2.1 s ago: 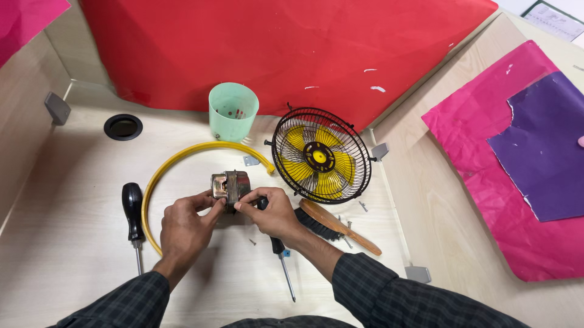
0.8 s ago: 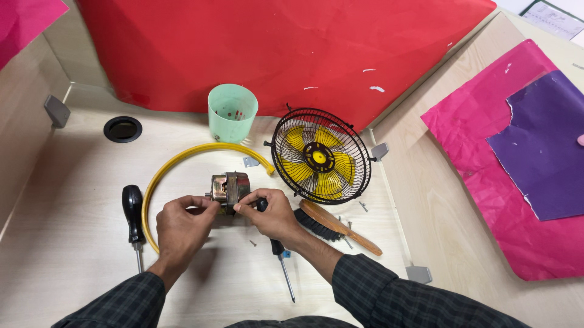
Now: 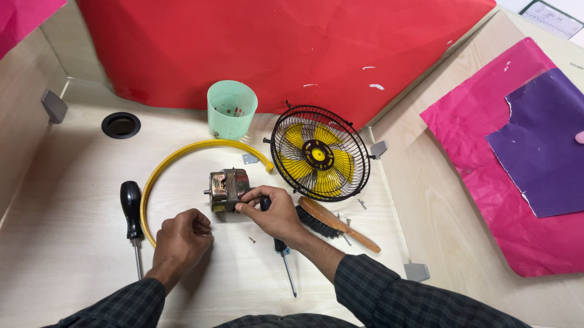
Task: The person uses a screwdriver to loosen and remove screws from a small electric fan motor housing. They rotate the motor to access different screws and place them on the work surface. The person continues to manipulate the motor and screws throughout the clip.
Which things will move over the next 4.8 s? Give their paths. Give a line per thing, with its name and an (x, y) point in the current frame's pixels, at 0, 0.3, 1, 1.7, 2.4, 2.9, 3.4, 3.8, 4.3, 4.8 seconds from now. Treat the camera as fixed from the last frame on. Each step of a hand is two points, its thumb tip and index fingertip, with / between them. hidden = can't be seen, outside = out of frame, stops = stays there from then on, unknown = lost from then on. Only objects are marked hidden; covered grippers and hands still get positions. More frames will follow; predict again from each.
black-handled Phillips screwdriver: (280, 246) (282, 245) (287, 240) (297, 251) (282, 262) (283, 261) (285, 259) (282, 258) (284, 258) (283, 250)
long metal bolt: hidden hidden (245, 200) (251, 223) (232, 236) (228, 234) (231, 235) (228, 236) stops
left hand: (209, 239)/(207, 227) (209, 220)/(205, 211) (222, 220)/(222, 206) (217, 217)/(216, 210) (202, 230)/(207, 224) (214, 239)/(217, 232) (221, 241)/(223, 237) (221, 241)/(223, 239) (223, 237)/(220, 238) (210, 227)/(201, 212)
right hand: (238, 209)/(243, 202) (243, 212)/(245, 201) (246, 208)/(246, 200) (258, 224)/(259, 221) (238, 238)/(239, 234) (238, 238)/(239, 235) (240, 240)/(241, 233) (250, 235)/(242, 229) (246, 235)/(245, 225) (249, 211)/(259, 204)

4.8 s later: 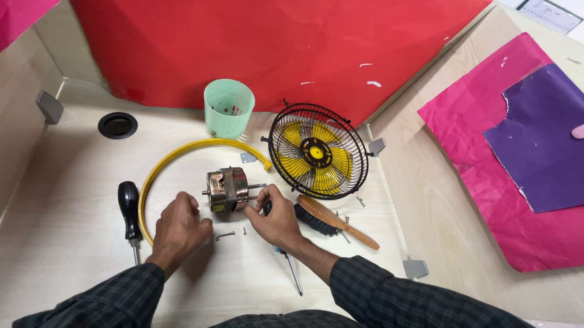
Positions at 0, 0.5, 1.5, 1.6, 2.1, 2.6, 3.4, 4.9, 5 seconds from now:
small metal fan motor: (227, 190) (228, 187) (231, 189) (232, 188) (230, 189) (223, 192) (222, 197) (217, 201) (216, 201)
black-handled Phillips screwdriver: (282, 246) (279, 243) (286, 232) (290, 230) (271, 188) (286, 174) (285, 176) (278, 181) (278, 181)
left hand: (209, 224)/(199, 210) (209, 187)/(203, 180) (223, 175)/(217, 169) (225, 174)/(218, 171) (224, 178)/(215, 171) (218, 180)/(209, 173) (218, 184)/(213, 179) (201, 184)/(201, 184) (201, 182)/(201, 184)
right hand: (247, 207)/(257, 201) (243, 188)/(246, 182) (256, 182)/(261, 184) (261, 181)/(266, 179) (292, 161)/(294, 144) (323, 159)/(325, 155) (320, 162)/(318, 159) (306, 172)/(305, 172) (306, 173)/(305, 173)

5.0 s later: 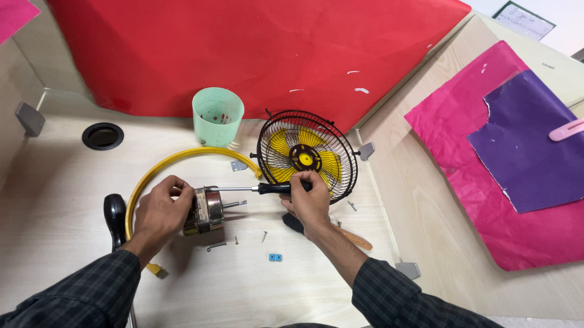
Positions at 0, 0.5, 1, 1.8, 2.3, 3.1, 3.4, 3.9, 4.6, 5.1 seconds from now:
small metal fan motor: (204, 210) (203, 210) (202, 209) (199, 210) (200, 209) (203, 210) (203, 209) (201, 212) (191, 229) (194, 224)
black-handled Phillips screwdriver: (266, 189) (265, 190) (265, 190) (264, 196) (265, 188) (265, 196) (267, 198) (266, 205) (259, 211) (261, 215)
left hand: (189, 192)/(189, 194) (189, 189)/(189, 193) (187, 189)/(189, 192) (187, 190)/(190, 193) (188, 191)/(190, 195) (189, 191)/(192, 197) (191, 188)/(194, 195) (192, 187)/(195, 194) (200, 204)/(189, 208) (188, 200)/(189, 207)
right hand: (293, 179)/(292, 180) (281, 200)/(287, 183) (284, 200)/(287, 184) (289, 212)/(290, 197) (293, 178)/(290, 190) (282, 209)/(283, 194) (287, 216)/(278, 200) (281, 223)/(275, 204) (275, 228)/(268, 211) (273, 227)/(264, 212)

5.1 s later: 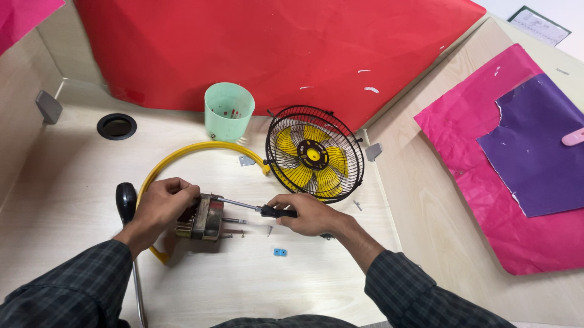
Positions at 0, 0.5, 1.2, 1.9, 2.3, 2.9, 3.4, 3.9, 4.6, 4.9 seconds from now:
black-handled Phillips screwdriver: (267, 210) (266, 208) (267, 208) (267, 206) (267, 205) (266, 205) (267, 204) (271, 205) (226, 203) (222, 203)
right hand: (278, 223)/(270, 208) (275, 221)/(264, 203) (278, 223)/(272, 208) (276, 217)/(272, 206) (274, 217)/(270, 201) (280, 217)/(270, 206) (277, 215)/(272, 204) (257, 218)/(272, 222) (210, 214)/(208, 195) (208, 214)/(203, 198)

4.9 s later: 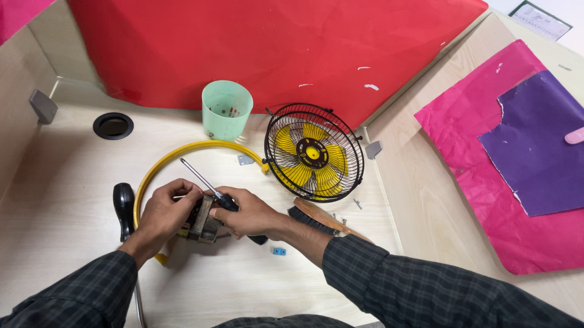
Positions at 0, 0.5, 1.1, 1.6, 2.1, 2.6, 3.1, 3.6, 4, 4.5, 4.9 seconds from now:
black-handled Phillips screwdriver: (225, 201) (226, 197) (224, 196) (226, 196) (225, 196) (227, 196) (254, 184) (275, 194) (273, 195) stops
left hand: (196, 192)/(201, 198) (193, 193)/(194, 199) (193, 194)/(194, 204) (194, 196)/(193, 205) (193, 196)/(191, 204) (196, 196)/(193, 204) stops
right hand: (211, 212)/(206, 196) (214, 210)/(203, 196) (217, 210)/(201, 196) (219, 210)/(201, 196) (218, 210)/(202, 195) (218, 210)/(203, 196) (254, 195)/(248, 184) (288, 202)/(270, 192) (284, 202)/(266, 193) (283, 204)/(265, 195) (284, 203)/(268, 188)

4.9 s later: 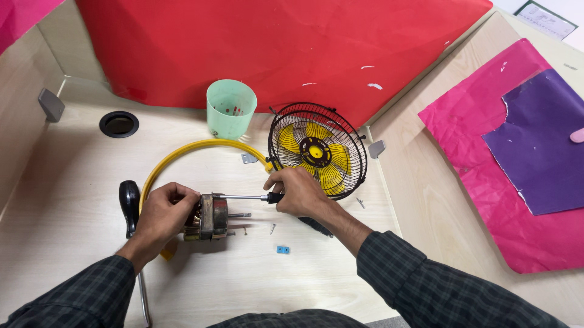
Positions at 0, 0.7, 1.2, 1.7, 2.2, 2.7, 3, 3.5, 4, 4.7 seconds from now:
black-handled Phillips screwdriver: (273, 198) (272, 201) (271, 199) (272, 200) (272, 201) (271, 196) (271, 194) (275, 189) (242, 205) (241, 208)
right hand: (285, 202)/(269, 187) (282, 213)/(266, 194) (277, 212)/(268, 200) (273, 212)/(266, 197) (281, 210)/(270, 199) (274, 207)/(269, 195) (282, 204)/(270, 192) (272, 201)/(273, 195) (226, 218)/(217, 195) (230, 221)/(214, 191)

